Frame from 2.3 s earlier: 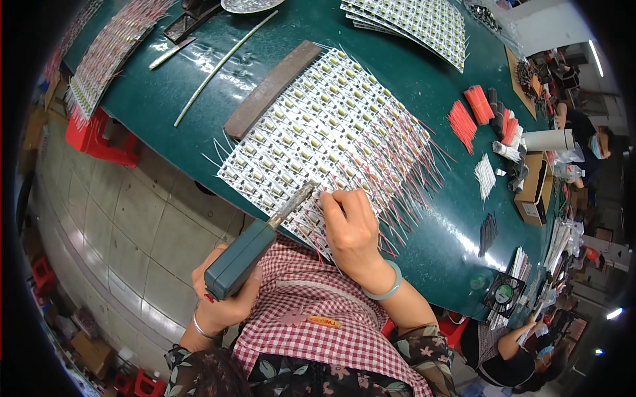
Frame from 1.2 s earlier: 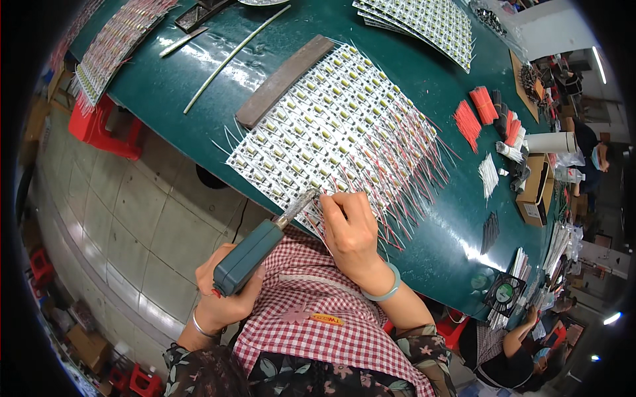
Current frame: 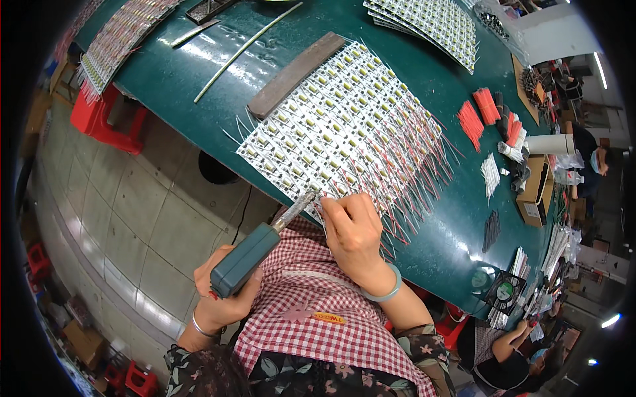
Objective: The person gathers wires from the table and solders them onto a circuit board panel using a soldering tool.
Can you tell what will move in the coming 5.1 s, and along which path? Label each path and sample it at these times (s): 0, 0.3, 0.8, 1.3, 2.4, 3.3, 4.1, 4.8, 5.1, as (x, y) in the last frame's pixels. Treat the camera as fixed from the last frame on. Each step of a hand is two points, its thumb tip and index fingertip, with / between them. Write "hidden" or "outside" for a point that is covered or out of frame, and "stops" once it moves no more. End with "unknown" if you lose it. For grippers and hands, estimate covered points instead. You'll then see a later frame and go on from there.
teal soldering gun: (252, 253) (255, 254) (244, 258) (240, 265) (204, 240) (212, 59) (220, 54) (210, 53) (201, 56)
left hand: (257, 271)/(250, 256) (258, 271)/(252, 258) (254, 276)/(247, 261) (249, 282)/(242, 266) (230, 256)/(221, 239) (244, 75)/(248, 80) (237, 71)/(245, 75) (202, 74)/(212, 75) (193, 77)/(205, 77)
right hand: (327, 209)/(327, 200) (330, 211)/(327, 199) (329, 209)/(326, 201) (320, 217)/(319, 211) (324, 216)/(322, 209) (474, 200)/(477, 195) (493, 203)/(494, 201) (488, 177)/(491, 177) (474, 138)/(477, 138)

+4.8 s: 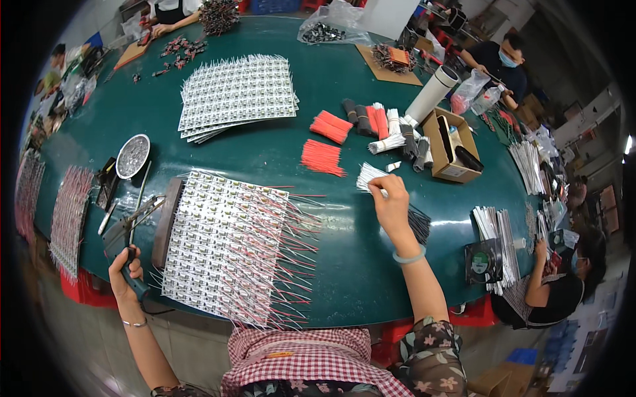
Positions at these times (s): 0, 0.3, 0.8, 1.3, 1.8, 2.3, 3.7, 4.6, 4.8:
teal soldering gun: (118, 236) (114, 242) (115, 246) (103, 246) (92, 323) (93, 318) (126, 223) stops
long thin pale rod: (140, 197) (140, 197) (140, 197) (140, 197) (141, 217) (144, 230) (205, 291) (198, 315) (198, 303)
left hand: (123, 249)/(130, 246) (119, 255)/(126, 251) (120, 261)/(127, 256) (111, 256)/(120, 252) (103, 331)/(105, 322) (104, 325)/(106, 317) (203, 299)/(213, 308) (213, 385)/(225, 392) (209, 376)/(220, 383)
right hand: (373, 187)/(375, 185) (332, 167)/(334, 166) (398, 194)/(398, 193) (355, 211)/(349, 203) (139, 233)/(131, 233) (149, 253)/(139, 250) (218, 288)/(200, 283) (234, 268)/(231, 225) (232, 268)/(230, 226)

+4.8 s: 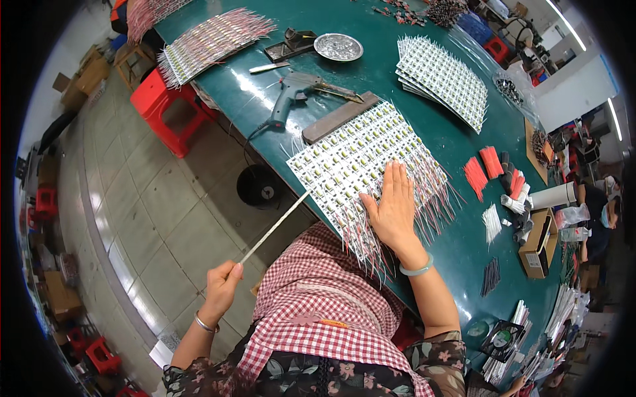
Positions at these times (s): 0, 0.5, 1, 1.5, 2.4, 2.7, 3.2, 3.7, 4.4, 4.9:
long thin pale rod: (303, 198) (320, 183) (338, 168) (334, 172) (337, 169) (346, 166) (345, 168) (346, 168) (347, 170) (349, 176)
left hand: (239, 264)/(240, 279) (265, 233)/(259, 248) (294, 202)/(286, 218) (272, 214)/(273, 211) (291, 203)/(292, 200) (297, 202)/(298, 197) (299, 199)/(300, 195) (301, 199)/(302, 196) (301, 197)/(303, 195) (304, 206)/(303, 201)
right hand: (363, 195)/(392, 165) (359, 197)/(391, 167) (356, 200)/(388, 169) (356, 204)/(387, 171) (407, 156)/(421, 133) (411, 130)/(406, 120) (407, 127)/(402, 126) (408, 126)/(404, 129) (408, 124)/(406, 129) (408, 132)/(410, 133)

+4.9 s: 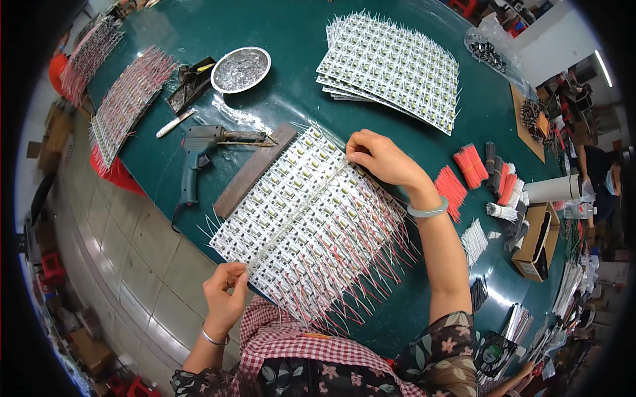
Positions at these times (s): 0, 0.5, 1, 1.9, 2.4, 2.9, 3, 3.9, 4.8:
long thin pale rod: (297, 212) (303, 218) (305, 220) (308, 223) (309, 221) (317, 192) (298, 188) (304, 170) (291, 201)
left hand: (246, 273)/(244, 269) (252, 279)/(252, 276) (253, 286)/(261, 263) (254, 293)/(283, 250) (287, 252)/(319, 215) (276, 234)/(313, 198) (263, 227)/(300, 195) (280, 199)/(306, 173) (264, 249)/(263, 241)
right hand: (350, 155)/(353, 154) (352, 160)/(357, 158) (355, 168)/(361, 164) (347, 180)/(364, 167) (347, 183)/(358, 170) (338, 173)/(349, 162) (309, 171)/(326, 151) (267, 264)/(293, 226) (301, 317)/(312, 291)

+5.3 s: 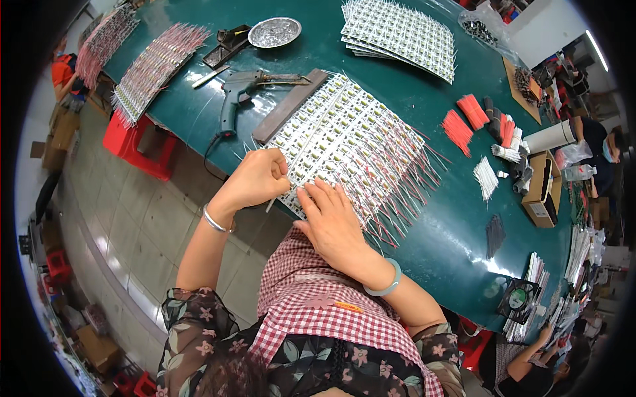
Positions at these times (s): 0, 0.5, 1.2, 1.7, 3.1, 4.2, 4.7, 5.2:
teal soldering gun: (240, 83) (240, 83) (240, 83) (240, 83) (242, 103) (213, 98) (175, 71) (231, 60)
long thin pale rod: (312, 136) (322, 145) (325, 130) (277, 87) (253, 62) stops
left hand: (283, 181)/(278, 176) (294, 186)/(291, 180) (280, 173)/(275, 174) (239, 143)/(237, 145) (241, 136)/(223, 129) (206, 154)/(207, 144) (197, 136)/(196, 104) (239, 122)/(239, 96)
right hand: (300, 223)/(303, 190) (309, 220)/(308, 208) (288, 220)/(294, 207) (312, 248)/(312, 226) (349, 197)/(353, 182) (352, 207)/(357, 183) (502, 162)/(511, 154) (526, 174)/(530, 169)

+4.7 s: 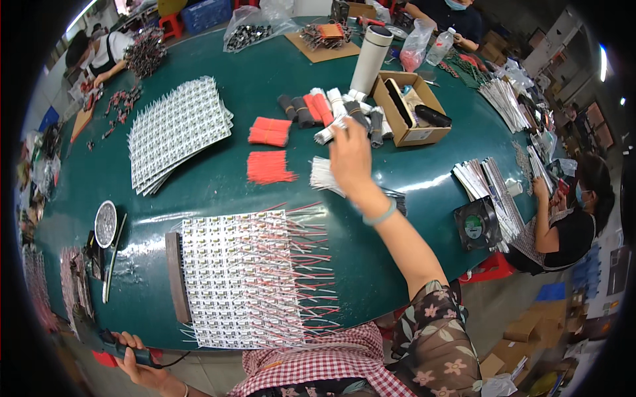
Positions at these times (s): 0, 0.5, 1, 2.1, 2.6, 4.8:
teal soldering gun: (87, 329) (98, 300) (97, 307) (98, 356) (102, 371) (127, 340)
banded bundle of black wires: (358, 116) (368, 111) (372, 100) (361, 115) stops
left hand: (129, 351)/(113, 330) (135, 328)/(122, 308) (137, 330)/(123, 310) (131, 357)/(113, 339) (121, 370)/(108, 347) (161, 346)/(145, 326)
right hand: (336, 142)/(336, 127) (377, 117)/(378, 107) (379, 112)/(382, 101) (371, 111)/(368, 104) (330, 167)/(325, 159) (337, 162)/(334, 158)

